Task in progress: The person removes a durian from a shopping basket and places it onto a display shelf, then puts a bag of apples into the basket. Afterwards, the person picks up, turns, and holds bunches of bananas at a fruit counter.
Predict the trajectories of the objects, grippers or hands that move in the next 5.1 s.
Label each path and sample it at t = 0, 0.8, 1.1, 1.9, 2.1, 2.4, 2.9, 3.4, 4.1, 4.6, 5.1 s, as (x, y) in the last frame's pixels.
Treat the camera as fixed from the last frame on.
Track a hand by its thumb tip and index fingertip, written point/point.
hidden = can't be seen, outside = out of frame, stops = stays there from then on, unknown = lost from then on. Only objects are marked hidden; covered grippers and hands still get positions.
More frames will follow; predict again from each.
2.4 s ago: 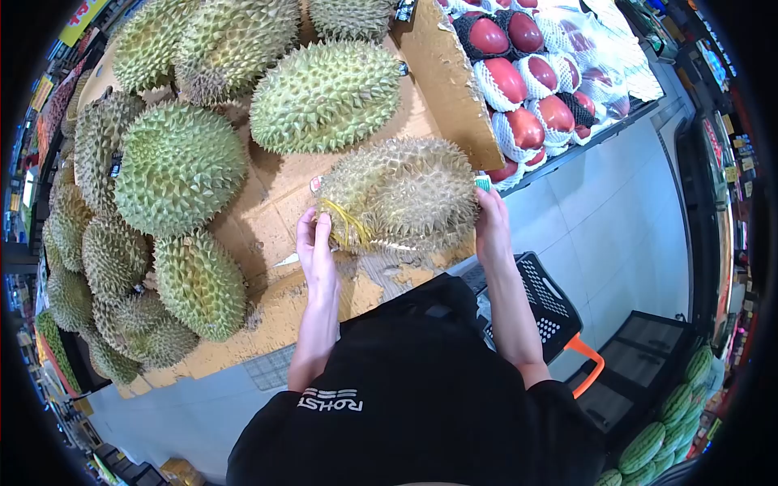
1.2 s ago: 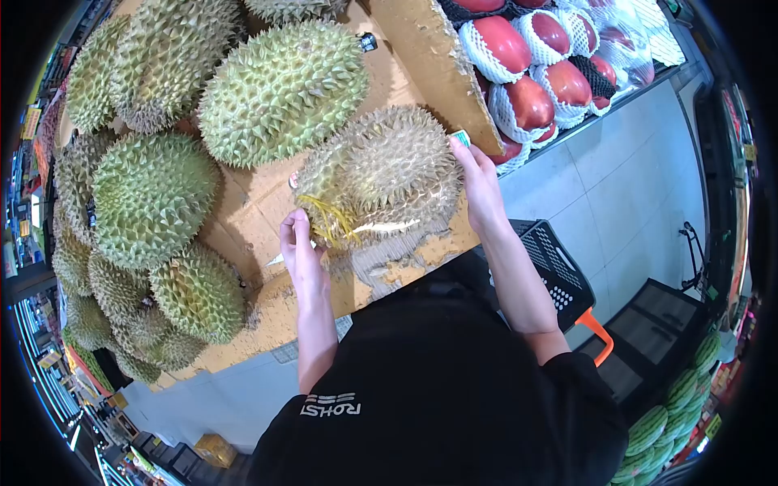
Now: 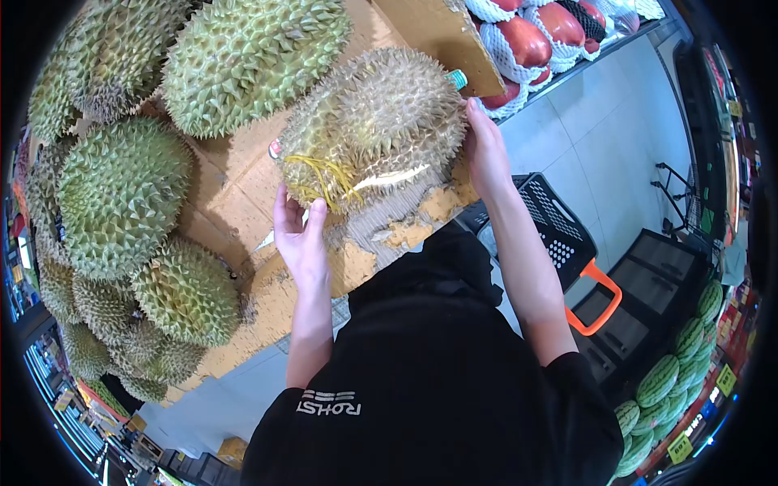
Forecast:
black shopping basket with orange handle: (547, 237) (547, 237) (547, 237) (535, 215) (536, 214) (544, 226) (544, 224) (559, 205) (579, 166) (595, 146) (609, 124)
left hand: (321, 201)/(285, 185) (405, 287)/(376, 274) (464, 294)/(452, 280) (516, 303)/(509, 285) (521, 307)/(511, 290) (530, 305)/(524, 288) (529, 301)/(536, 290) (545, 269)/(553, 260) (579, 217)/(583, 209) (594, 186)/(596, 179) (612, 150)/(615, 146)
right hand: (469, 101)/(448, 97) (556, 251)/(562, 244) (599, 311)/(614, 317) (572, 291)/(563, 294) (554, 293)/(544, 295) (523, 325)/(518, 321) (538, 304)/(543, 297) (555, 275)/(560, 271) (586, 230)/(589, 226) (605, 202)/(607, 205) (626, 168)/(627, 169)

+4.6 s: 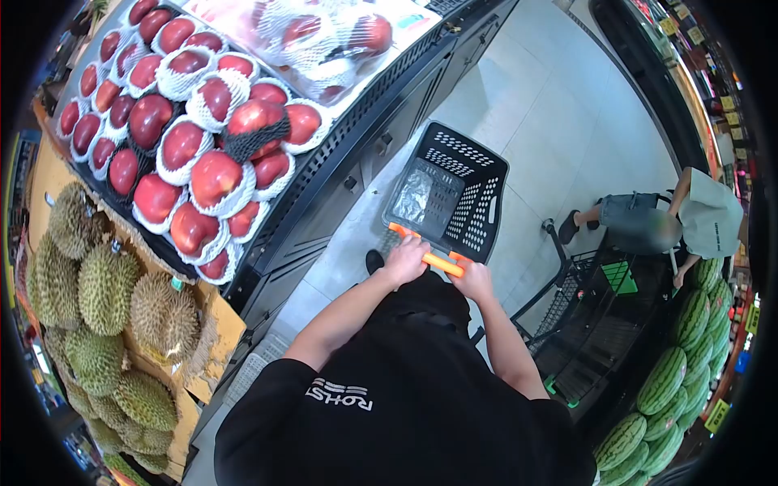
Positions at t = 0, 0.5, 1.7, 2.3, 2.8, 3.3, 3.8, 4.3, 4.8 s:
black shopping basket with orange handle: (447, 194) (470, 152) (496, 108) (490, 100) (487, 102) (491, 75) stops
clear plastic bag of red apples: (319, 43) (319, 43) (319, 43) (319, 43) (319, 43) (304, 24) (305, 32) stops
left hand: (422, 262)/(424, 252) (450, 201)/(453, 193) (432, 163)/(426, 160) (350, 24)/(343, 12) (318, 25)/(302, 16) (314, 22)/(295, 14) (308, 23)/(283, 25) unknown
right hand: (448, 272)/(458, 271) (476, 213)/(484, 211) (495, 125)/(501, 129) (506, 110)/(511, 113) (505, 115)/(511, 105) outside outside outside outside

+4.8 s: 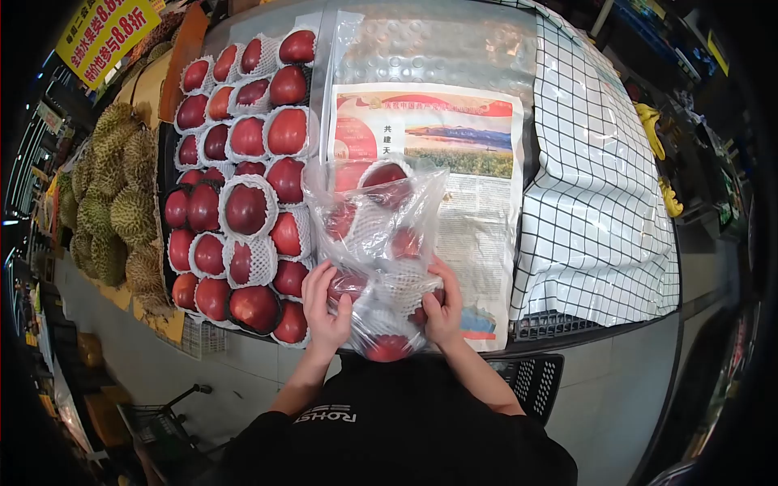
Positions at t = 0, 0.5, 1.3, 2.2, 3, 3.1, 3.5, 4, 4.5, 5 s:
clear plastic bag of red apples: (379, 261) (382, 261) (383, 263) (376, 261) (377, 263) (377, 262) (376, 261) (380, 260) (378, 267) (373, 309)
right hand: (423, 296)/(429, 268) (425, 293)/(428, 267) (426, 290)/(430, 264) (427, 291)/(432, 264) (424, 290)/(432, 265) (424, 290)/(433, 265) (416, 230)/(443, 197) (418, 175)/(409, 169) (461, 154)/(443, 172) (521, 269)/(463, 290)

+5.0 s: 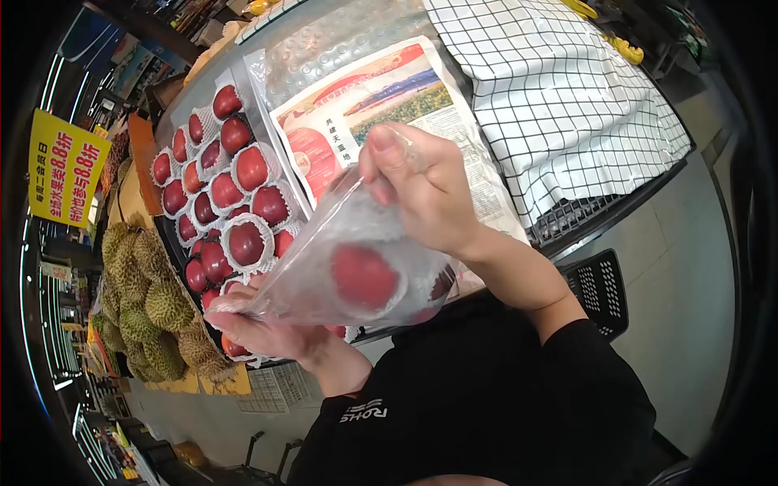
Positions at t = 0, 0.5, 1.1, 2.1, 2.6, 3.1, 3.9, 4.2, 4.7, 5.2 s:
clear plastic bag of red apples: (359, 261) (439, 410) outside (651, 423) (640, 356) (605, 304) (578, 284) stops
left hand: (212, 315)/(243, 301) (193, 393)/(230, 394) (401, 468)/(434, 457) (649, 436)/(634, 441) (643, 384)/(630, 390) (604, 330)/(599, 335) (569, 306)/(562, 309) (565, 304)/(559, 308) (565, 302)/(561, 303) (558, 295)/(554, 295)
right hand: (377, 131)/(367, 183) (477, 417)/(429, 380) outside/(572, 472) (690, 422)/(680, 427) (686, 348)/(674, 359) (628, 287)/(623, 299) (589, 277)/(585, 287) (586, 275)/(584, 285) (588, 275)/(584, 280) (584, 278)/(581, 276)

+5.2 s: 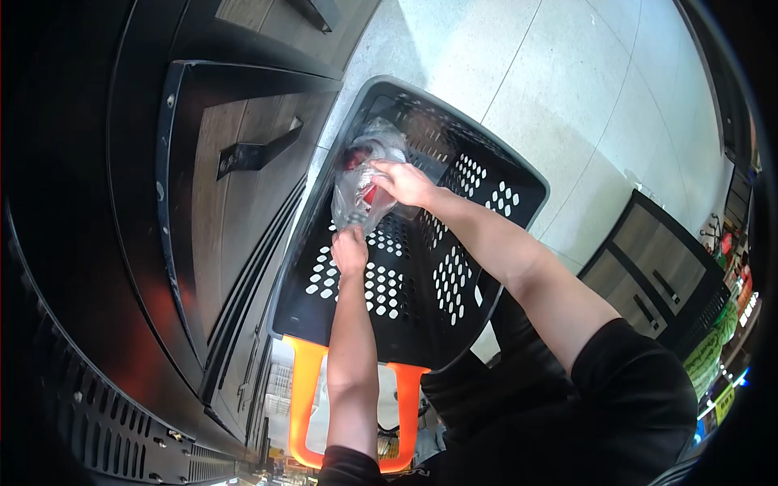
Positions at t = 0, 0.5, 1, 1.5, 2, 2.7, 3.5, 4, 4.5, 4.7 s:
black shopping basket with orange handle: (406, 228) (406, 228) (406, 228) (406, 228) (402, 234) (430, 181) (486, 94) (501, 61) (502, 30) (505, 11)
clear plastic bag of red apples: (368, 182) (383, 195) stops
left hand: (358, 228)/(356, 229) (356, 257)/(345, 247) (345, 411)/(327, 389) (343, 467)/(332, 461) (360, 464)/(349, 453) (415, 457)/(382, 438) (550, 413)/(527, 382) (629, 344)/(595, 320) (689, 248)/(640, 237) (708, 151)/(646, 143)
right hand: (373, 179)/(373, 167) (430, 218)/(433, 200) (503, 260)/(501, 247) (463, 393)/(461, 378) (396, 471)/(387, 456) (418, 455)/(414, 440) (523, 411)/(520, 386) (587, 377)/(597, 348) (641, 310)/(645, 270) (713, 277)/(683, 237)

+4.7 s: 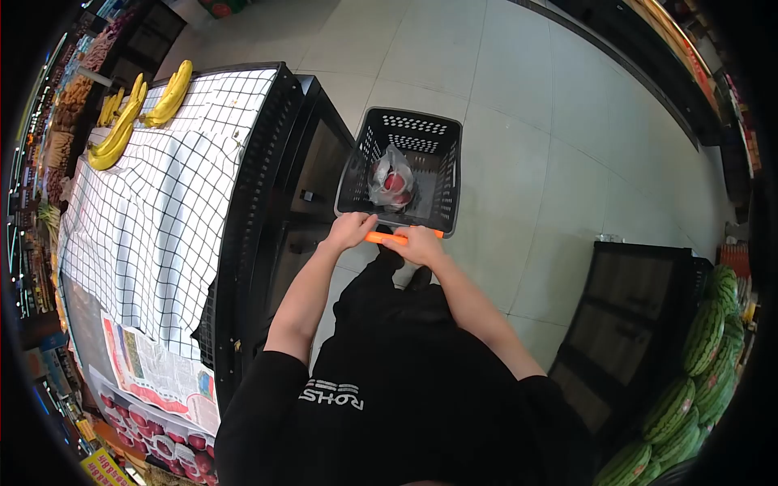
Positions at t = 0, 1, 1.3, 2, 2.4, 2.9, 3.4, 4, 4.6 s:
black shopping basket with orange handle: (400, 173) (405, 134) (402, 123) (393, 91) (385, 80) (371, 65) (363, 58) (348, 55) (324, 49)
left hand: (376, 218)/(370, 225) (386, 160)/(382, 168) (390, 141)/(384, 150) (393, 93)/(387, 101) (390, 73)/(384, 83) (383, 49)/(379, 60) (387, 35)/(380, 49) (377, 27)/(373, 31) (354, 14)/(350, 17)
right hand: (384, 244)/(398, 242) (410, 144)/(419, 158) (412, 124)/(420, 137) (409, 76)/(416, 85) (404, 60)/(411, 68) (391, 36)/(398, 41) (380, 24)/(389, 28) (369, 12)/(376, 15) outside

